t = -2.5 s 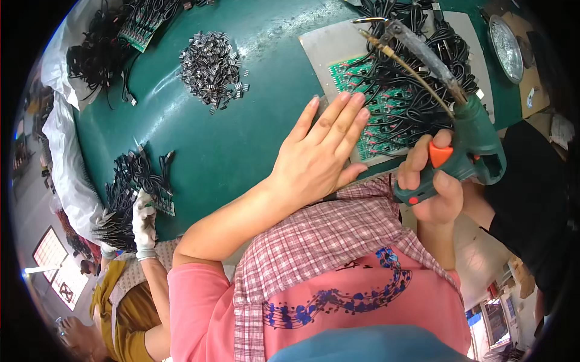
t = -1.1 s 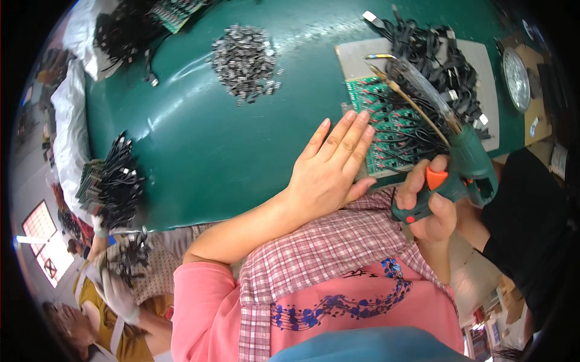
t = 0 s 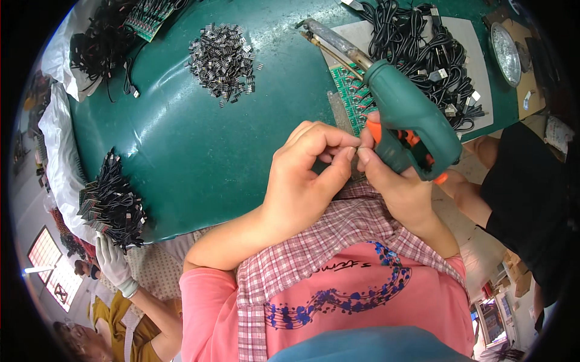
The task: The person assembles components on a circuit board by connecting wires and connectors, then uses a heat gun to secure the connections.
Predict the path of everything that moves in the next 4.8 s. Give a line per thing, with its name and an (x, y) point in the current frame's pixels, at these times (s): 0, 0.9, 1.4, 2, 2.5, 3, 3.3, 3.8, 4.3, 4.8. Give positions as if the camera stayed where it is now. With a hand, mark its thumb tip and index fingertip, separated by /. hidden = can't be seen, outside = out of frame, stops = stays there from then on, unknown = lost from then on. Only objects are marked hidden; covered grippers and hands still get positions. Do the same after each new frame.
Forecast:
green soldering gun with orange trigger: (397, 98) (444, 110) (431, 160) (425, 157) (418, 163) (414, 170) (429, 163) (426, 155) (417, 138) (426, 131)
small black pin connector: (357, 149) (330, 81) (333, 80) (333, 79) (330, 79) stops
small black pin connector: hidden hidden hidden hidden hidden hidden hidden hidden (345, 141) (364, 158)
left hand: (347, 153)/(349, 144) (327, 78)/(327, 88) (328, 82)/(329, 90) (326, 82)/(329, 91) (322, 82)/(324, 90) unknown
right hand: (360, 160)/(363, 139) (392, 170)/(400, 124) (397, 193)/(395, 178) (393, 190)/(391, 180) (391, 198)/(386, 184) (386, 201)/(386, 185) (389, 193)/(388, 182) (395, 187)/(392, 180) (379, 182)/(379, 164) (381, 180)/(389, 145)

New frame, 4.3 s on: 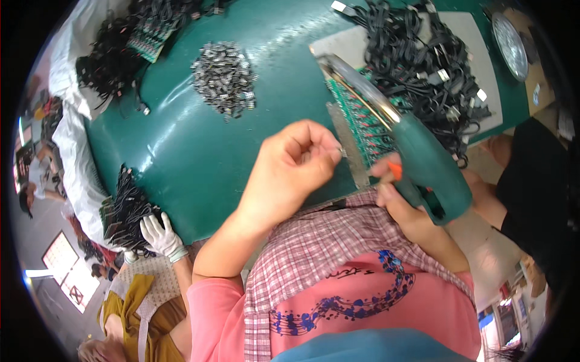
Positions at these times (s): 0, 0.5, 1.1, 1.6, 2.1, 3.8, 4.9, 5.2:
green soldering gun with orange trigger: (417, 145) (425, 138) (432, 175) (422, 172) (423, 175) (416, 181) (427, 166) (426, 143)
small black pin connector: (343, 152) (363, 167) (333, 96) (329, 95) (330, 95) (339, 97) (333, 96) (333, 96)
left hand: (334, 156)/(333, 151) (353, 173)/(353, 170) (331, 98)/(334, 106) (327, 98)/(330, 107) (328, 98)/(330, 107) (330, 102)/(333, 109) (256, 108)/(249, 109) (322, 148)/(323, 151)
right hand: (379, 190)/(379, 173) (381, 189)/(387, 154) (401, 202)/(396, 195) (396, 200)/(398, 189) (392, 209)/(389, 198) (398, 202)/(398, 201) (398, 198)/(397, 190) (386, 191)/(387, 166)

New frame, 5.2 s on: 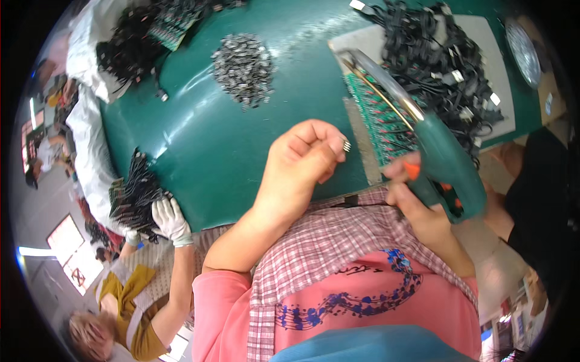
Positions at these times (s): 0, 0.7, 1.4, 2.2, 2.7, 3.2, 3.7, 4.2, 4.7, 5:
green soldering gun with orange trigger: (437, 140) (412, 143) (436, 182) (435, 183) (430, 186) (429, 188) (545, 165) (535, 144) (466, 164) (450, 153)
small black pin connector: (346, 146) (364, 163) (348, 99) (348, 99) (348, 99) (347, 99) stops
left hand: (333, 140)/(334, 144) (355, 159)/(356, 158) (344, 100)/(345, 110) unknown
right hand: (396, 187)/(398, 161) (385, 189)/(387, 174) (406, 206)/(405, 196) (406, 206)/(404, 195) (405, 212)/(407, 195) (408, 207)/(409, 204) (504, 170)/(517, 155) (492, 162)/(507, 138) (427, 200)/(433, 167) (414, 196)/(418, 160)

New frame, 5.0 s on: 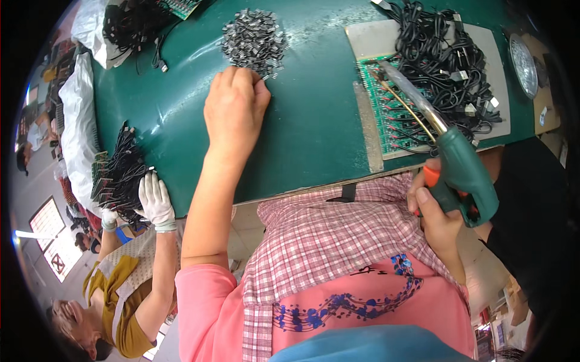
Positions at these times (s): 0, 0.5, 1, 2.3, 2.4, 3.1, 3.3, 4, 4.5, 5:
green soldering gun with orange trigger: (457, 152) (428, 113) (434, 126) (432, 184) (436, 188) (430, 190) (425, 190) (438, 183) (444, 176) (437, 174)
small black pin connector: (261, 80) (387, 157) (375, 127) (362, 96) (362, 96) (359, 95) (358, 94) (363, 93) stops
left hand: (257, 83)/(253, 80) (378, 152)/(379, 149) (370, 127)/(366, 132) (357, 97)/(358, 108) (360, 96)/(358, 108) (354, 96)/(354, 108) (351, 96)/(352, 107) (250, 89)/(253, 84) (244, 91)/(240, 88) (240, 86)/(229, 88)
right hand: (419, 191)/(426, 156) (392, 166)/(397, 148) (399, 176)/(403, 158) (404, 203)/(406, 193) (402, 207)/(405, 195) (406, 208)/(407, 198) (401, 211)/(405, 191) (411, 200)/(411, 199) (414, 199)/(413, 192) (407, 198)/(407, 190)

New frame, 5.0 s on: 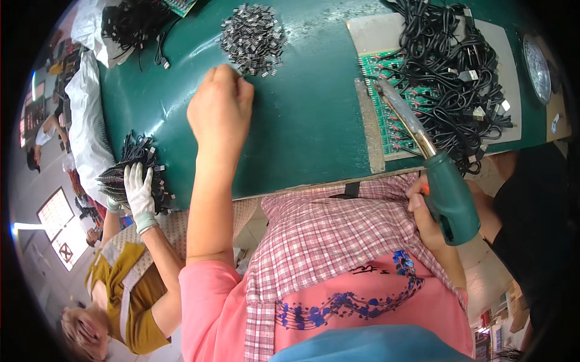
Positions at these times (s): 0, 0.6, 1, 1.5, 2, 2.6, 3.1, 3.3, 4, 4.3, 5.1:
green soldering gun with orange trigger: (443, 175) (428, 113) (426, 111) (443, 186) (442, 191) (441, 191) (435, 193) (432, 195) (434, 194) (443, 193) (449, 178)
small black pin connector: (241, 76) (384, 160) (388, 161) (370, 100) (374, 101) (373, 100) (370, 99) stops
left hand: (243, 80)/(233, 83) (372, 166)/(372, 163) (380, 168)/(378, 165) (368, 102)/(362, 109) (364, 105)/(362, 118) (370, 102)/(363, 112) (367, 100)/(360, 110) (366, 100)/(358, 110) (363, 98)/(357, 107) (360, 99)/(354, 108) (291, 102)/(296, 105)
right hand: (411, 198)/(412, 190) (392, 171)/(396, 152) (393, 171)/(400, 150) (415, 205)/(413, 198) (417, 209)/(417, 196) (410, 209)/(412, 197) (418, 204)/(416, 199) (404, 215)/(409, 196) (406, 211)/(411, 196) (413, 212)/(412, 202) (415, 200)/(412, 191)

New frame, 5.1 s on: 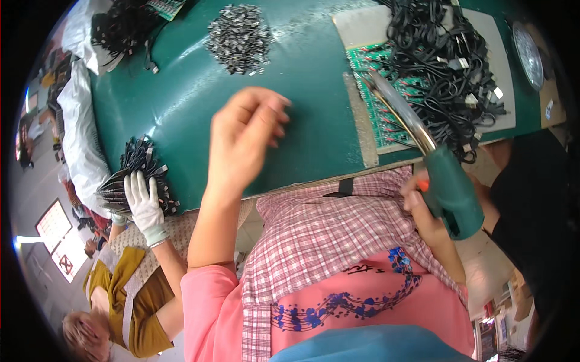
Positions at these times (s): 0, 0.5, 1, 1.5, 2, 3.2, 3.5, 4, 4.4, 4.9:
green soldering gun with orange trigger: (444, 169) (410, 125) (409, 123) (440, 182) (439, 187) (436, 191) (433, 188) (436, 194) (444, 192) (448, 178)
small black pin connector: (285, 103) (384, 167) (375, 159) (363, 104) (364, 104) (360, 104) (359, 103) (359, 104) (359, 102) (366, 102)
left hand: (277, 102)/(283, 105) (370, 169)/(370, 166) (371, 160)/(369, 162) (362, 103)/(360, 113) (364, 106)/(359, 114) (359, 104)/(356, 113) (359, 104)/(354, 112) (357, 105)/(355, 113) (358, 104)/(354, 112) (250, 69)/(247, 64)
right hand: (410, 193)/(407, 184) (381, 177)/(383, 161) (385, 175)/(387, 144) (410, 204)/(408, 193) (413, 205)/(417, 189) (407, 207)/(409, 200) (408, 204)/(414, 201) (407, 207)/(410, 198) (411, 206)/(410, 200) (419, 198)/(418, 191)

